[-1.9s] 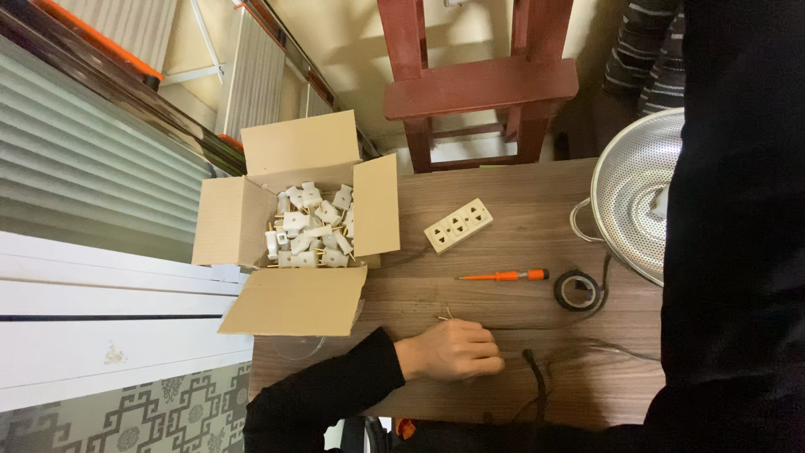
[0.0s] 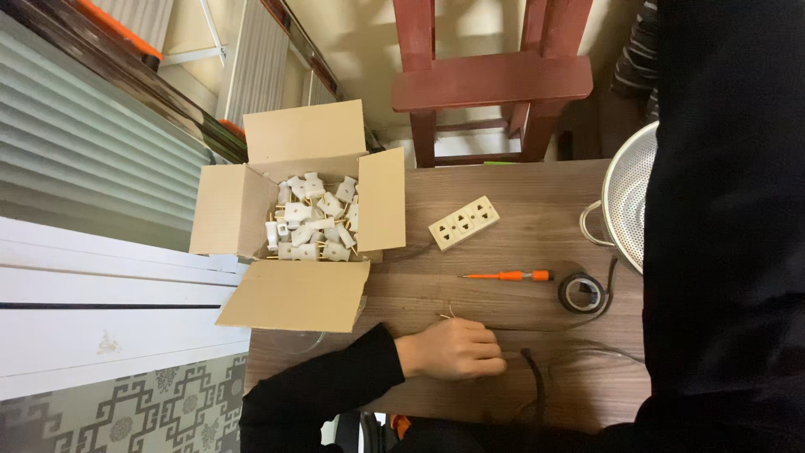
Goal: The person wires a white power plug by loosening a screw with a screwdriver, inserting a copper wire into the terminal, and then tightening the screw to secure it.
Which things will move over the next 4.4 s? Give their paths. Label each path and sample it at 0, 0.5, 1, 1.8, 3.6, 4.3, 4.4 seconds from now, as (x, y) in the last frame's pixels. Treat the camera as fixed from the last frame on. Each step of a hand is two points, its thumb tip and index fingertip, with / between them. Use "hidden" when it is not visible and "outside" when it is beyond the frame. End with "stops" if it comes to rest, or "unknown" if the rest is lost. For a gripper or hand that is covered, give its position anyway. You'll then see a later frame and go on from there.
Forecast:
left hand: (501, 360)/(492, 367) (504, 371)/(488, 369) (504, 359)/(491, 366) (479, 320)/(476, 335) unknown

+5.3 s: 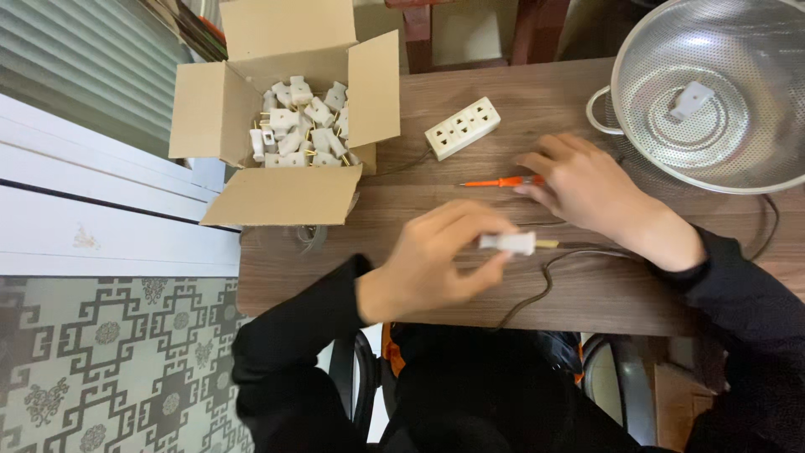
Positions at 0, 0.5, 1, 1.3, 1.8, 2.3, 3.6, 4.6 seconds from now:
white two-pin power plug: (513, 243) (492, 59) (484, 16) (494, 50) (492, 43) (490, 34) (457, 47) (461, 39)
orange screwdriver: (511, 181) (537, 157) outside (700, 7) (665, 17) (632, 27) hidden (672, 35)
left hand: (509, 255)/(513, 229) (483, 73)/(480, 51) (487, 41)/outside (498, 67)/(490, 29) (481, 53)/(480, 38) (494, 60)/(483, 9) (444, 36)/(458, 31) (448, 37)/(461, 12)
right hand: (527, 190)/(527, 170) (550, 171)/(557, 162) (740, 8)/(739, 1) unknown

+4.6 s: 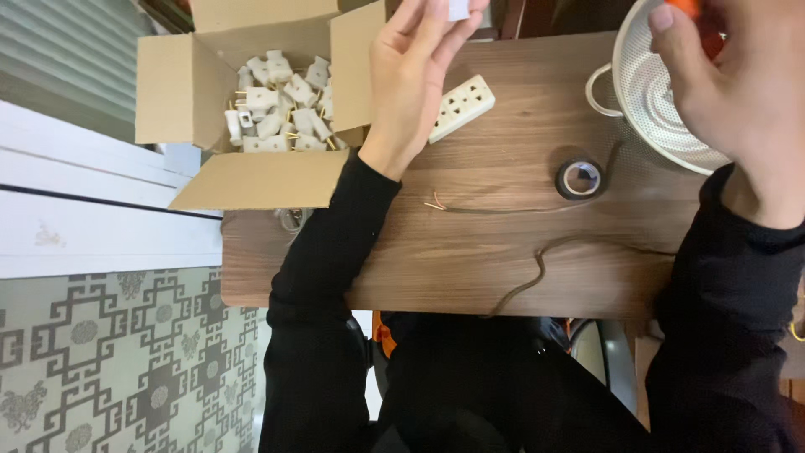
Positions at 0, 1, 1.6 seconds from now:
white two-pin power plug: (458, 9) (483, 17) (483, 14)
orange screwdriver: (686, 8) (606, 30) (587, 42)
left hand: (443, 7)/outside (467, 20)/(489, 3) (475, 20)/outside
right hand: outside/(681, 48) (600, 26)/(607, 32) (573, 34)/(585, 39)

